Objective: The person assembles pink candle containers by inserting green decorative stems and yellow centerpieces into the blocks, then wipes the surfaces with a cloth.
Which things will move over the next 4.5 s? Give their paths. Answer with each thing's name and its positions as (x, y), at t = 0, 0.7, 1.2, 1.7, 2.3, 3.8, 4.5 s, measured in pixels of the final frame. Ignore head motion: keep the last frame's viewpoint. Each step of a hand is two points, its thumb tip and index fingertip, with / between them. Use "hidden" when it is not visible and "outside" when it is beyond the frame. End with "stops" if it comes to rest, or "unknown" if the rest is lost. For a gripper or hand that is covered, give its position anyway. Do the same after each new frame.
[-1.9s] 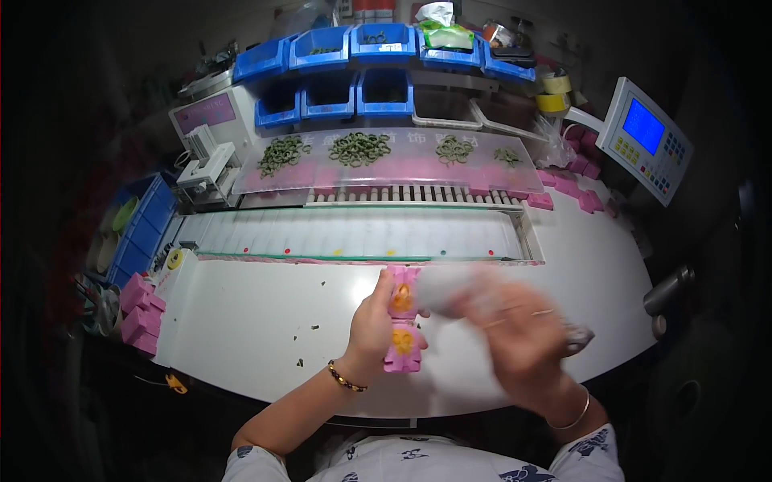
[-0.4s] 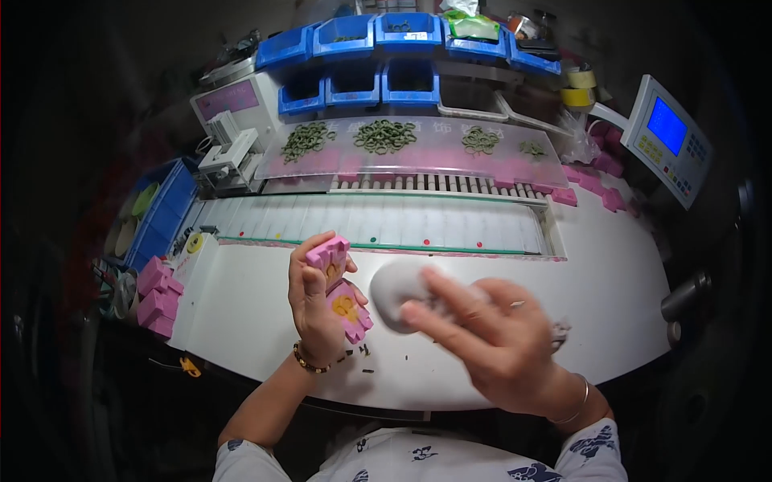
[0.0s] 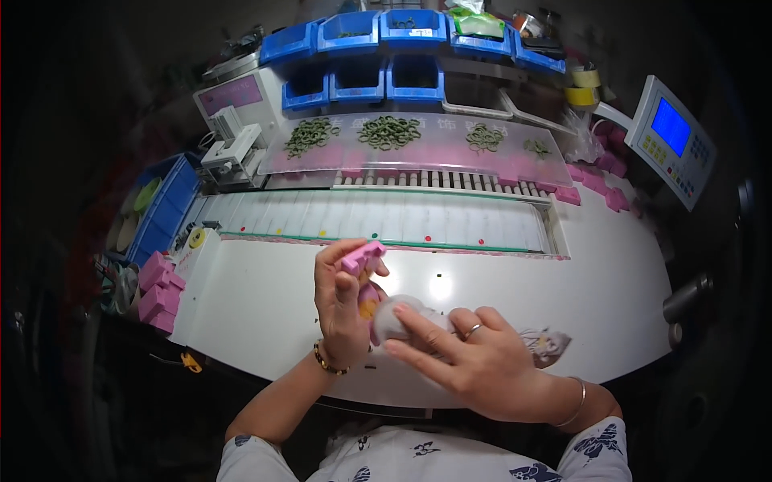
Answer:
tied grey cloth powder bundle: (446, 328) (545, 313) stops
pink rubber mold with yellow cavity: (367, 283) (403, 284) (427, 269) (290, 210) (274, 192) stops
pink rubber mold with yellow markings: (616, 200) (616, 200) (616, 200) (616, 200) (616, 200) (616, 200) (586, 199)
small green wax scraps: (369, 365) (369, 365) (369, 365) (369, 365) (353, 348) hidden hidden
left hand: (338, 272)/(359, 238) (392, 278)/(406, 268) (429, 305)/(404, 272) (297, 221)/(288, 212) (326, 329)/(330, 320) (356, 387)/(363, 379) (552, 208)/(546, 179)
right hand: (441, 363)/(402, 338) (461, 310)/(459, 274) (439, 279)/(453, 267) (453, 383)/(465, 302) (346, 319)/(340, 256) (481, 271)/(477, 240) (571, 210)/(589, 190)

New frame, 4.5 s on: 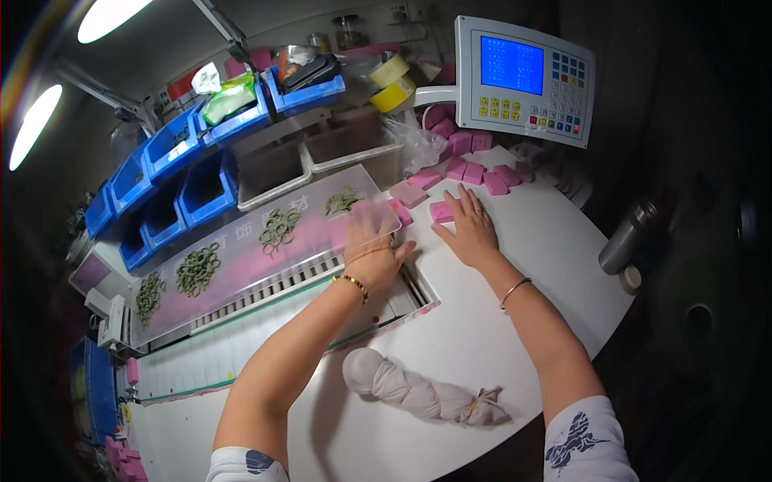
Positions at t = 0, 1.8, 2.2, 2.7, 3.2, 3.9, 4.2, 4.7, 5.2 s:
pink rubber mold with yellow markings: (443, 212) (449, 212) (449, 212) (450, 213) (465, 221) (470, 284) (432, 327) (399, 363) (354, 405)
pink rubber mold: (426, 178) (426, 178) (426, 178) (430, 186) (438, 199) (435, 267) (397, 306) (278, 380) (253, 392)
greyish-pink mold marked B: (408, 194) (408, 194) (408, 194) (413, 201) (424, 211) (421, 287) (367, 333) (247, 399) (226, 408)
pink rubber mold marked B: hidden hidden hidden hidden hidden hidden (353, 343) (237, 401) (177, 423)
pink rubber mold marked B: hidden hidden hidden hidden hidden (357, 313) (302, 350) (221, 401) (165, 431)
left hand: (407, 243)/(388, 215) (408, 221)/(394, 209) (407, 220)/(393, 208) (410, 223)/(397, 207) (426, 242)/(417, 225) (417, 314)/(415, 288) (363, 359)/(369, 323) (250, 423)/(242, 396) (241, 384)/(239, 374)
right hand: (437, 227)/(449, 193) (452, 174)/(452, 176) (460, 187)/(457, 185) (439, 193)/(441, 182) (442, 199)/(447, 194) (438, 249)/(450, 244) (404, 282)/(418, 275) (284, 389)/(302, 348) (321, 326)/(321, 314)

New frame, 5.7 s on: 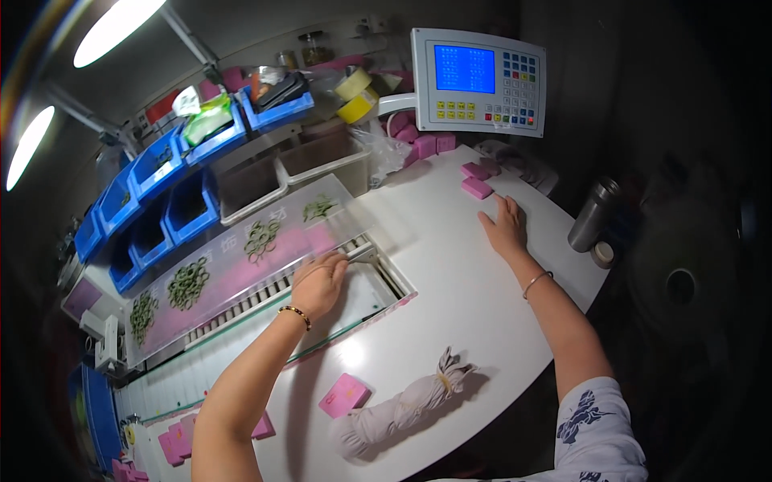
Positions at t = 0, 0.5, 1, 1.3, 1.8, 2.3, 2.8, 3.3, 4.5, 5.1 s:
tied grey cloth powder bundle: (398, 412) (398, 412) (398, 412) (398, 412) (398, 412) (398, 412) (398, 412) (398, 412) (398, 412) (411, 382)
greyish-pink mold marked C: (490, 166) (490, 166) (490, 166) (490, 166) (490, 166) (490, 166) (447, 264) (449, 293) (353, 368) (353, 368)
pink rubber mold with yellow cavity: (475, 171) hidden hidden hidden hidden (379, 355) (355, 372) (375, 350) (307, 369) (307, 369)
pink rubber mold marked A: (478, 188) (476, 191) (476, 191) (481, 207) (453, 287) (358, 360) (284, 385) stops
pink rubber mold with yellow markings: (344, 396) (344, 396) (348, 409) (342, 394) (316, 396) (290, 398) stops
pink rubber mold: (233, 407) (211, 420) stops
greyish-pink mold marked B: (211, 423) (194, 432) stops
left hand: (344, 265)/(344, 260) (376, 363)/(369, 328) (368, 426)/(356, 386) (362, 407)/(359, 377) (320, 388)/(308, 359) (229, 393)/(219, 372) (287, 403)/(273, 383) (388, 374)/(393, 351) (201, 440)/(175, 417) (203, 413)/(181, 389)
right hand: (479, 215)/(496, 194) (468, 172)/(489, 154) (469, 176)/(479, 172) (478, 190)/(486, 188) (456, 253)/(466, 246) (396, 322)/(394, 318) (446, 280)/(444, 244) (453, 305)/(435, 289) (360, 401)/(329, 360) (421, 381)/(382, 348)

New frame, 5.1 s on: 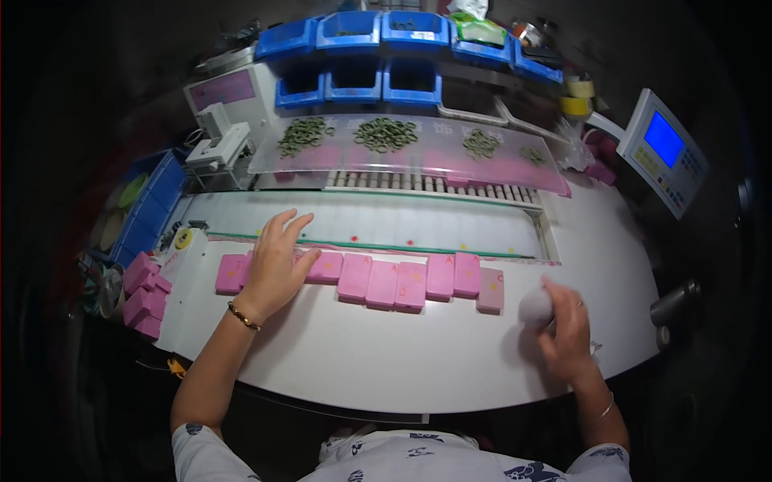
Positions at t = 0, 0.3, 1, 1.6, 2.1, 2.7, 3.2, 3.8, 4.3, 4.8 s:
tied grey cloth powder bundle: (545, 319) (572, 312) stops
greyish-pink mold marked C: (491, 290) (491, 290) (464, 279) (442, 278) (410, 280) (419, 305) (426, 325) (429, 302) (419, 335) (422, 340)
green wax double-ring piece: hidden hidden hidden (442, 281) (408, 265) (415, 291) (448, 263) (440, 265) (445, 278) (446, 284)
left hand: (314, 254)/(308, 219) (361, 261)/(359, 227) (460, 269)/(479, 258) (449, 306)/(458, 239) (396, 229)/(410, 240) (413, 243)/(417, 266) (446, 273)/(457, 280) (435, 269)/(433, 266) (447, 289)/(446, 297) (445, 300)/(438, 302)
right hand: (539, 328)/(546, 279) (532, 304)/(551, 255) (459, 314)/(476, 237) (450, 295)/(450, 257) (422, 318)/(423, 294) (433, 300)/(437, 290) (461, 280)/(471, 277) (447, 298)/(456, 294) (466, 280)/(458, 268) (458, 283)/(444, 272)

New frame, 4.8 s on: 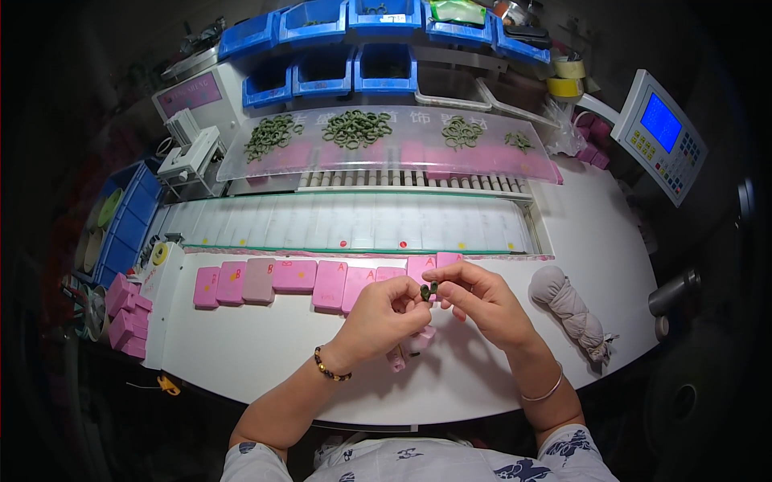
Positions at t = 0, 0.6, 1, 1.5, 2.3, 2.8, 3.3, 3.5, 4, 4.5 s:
tied grey cloth powder bundle: (571, 312) (571, 312) (571, 312) (557, 295) (493, 344) (489, 348) (556, 323) stops
greyish-pink mold marked C: (408, 347) (408, 339) (408, 335) (500, 183) (460, 360) (404, 274) (409, 292) (436, 301) (421, 276) (292, 205)
left hand: (429, 307)/(422, 309) (423, 306)/(416, 301) (423, 295)/(420, 298) (504, 140)/(497, 159) (444, 280)/(464, 268) (371, 237)/(388, 229) (400, 252)/(400, 259) (430, 293)/(421, 281) (432, 302)/(411, 278) (301, 217)/(287, 210)
right hand: (442, 290)/(427, 277) (433, 298)/(425, 270) (493, 257)/(483, 236) (545, 306)/(557, 262) (500, 347)/(473, 316) (486, 364)/(454, 347) (487, 319)/(486, 267) (434, 316)/(440, 282) (423, 282)/(435, 267) (454, 301)/(455, 232)

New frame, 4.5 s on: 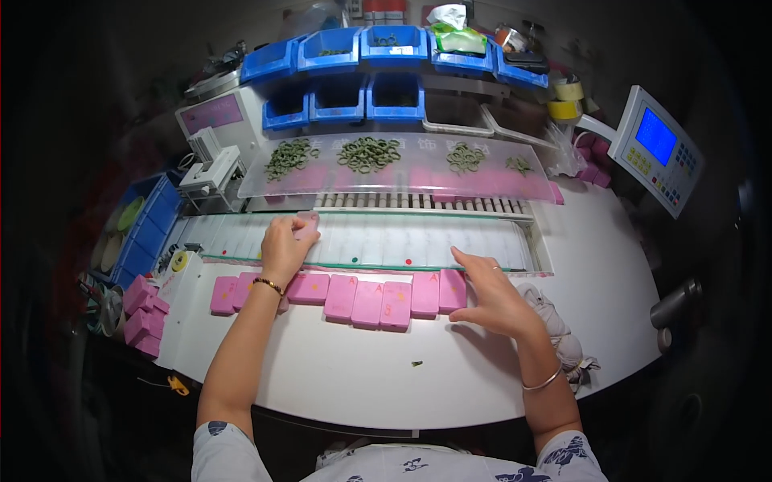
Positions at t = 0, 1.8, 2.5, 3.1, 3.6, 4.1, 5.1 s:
greyish-pink mold marked C: (306, 224) (218, 223) (218, 223) (218, 223) (218, 223) hidden hidden
pink rubber mold with yellow cavity: (452, 289) (438, 305) (407, 326) (402, 313) (413, 338) (410, 337) (414, 321)
green wax ring with stem: hidden hidden (407, 323) (429, 300) (436, 285) (424, 286) (427, 293)
left hand: (315, 236)/(302, 229) (428, 281)/(431, 284) (395, 276)/(411, 292) (385, 262)/(403, 276) (427, 292)/(437, 294) (420, 289)/(427, 291) (420, 295)/(423, 288)
right hand: (455, 316)/(457, 251) (440, 305)/(428, 278) (416, 322)/(415, 290) (436, 305)/(449, 288) (445, 310)/(446, 308) (443, 307)/(443, 304) (446, 297)/(462, 295)

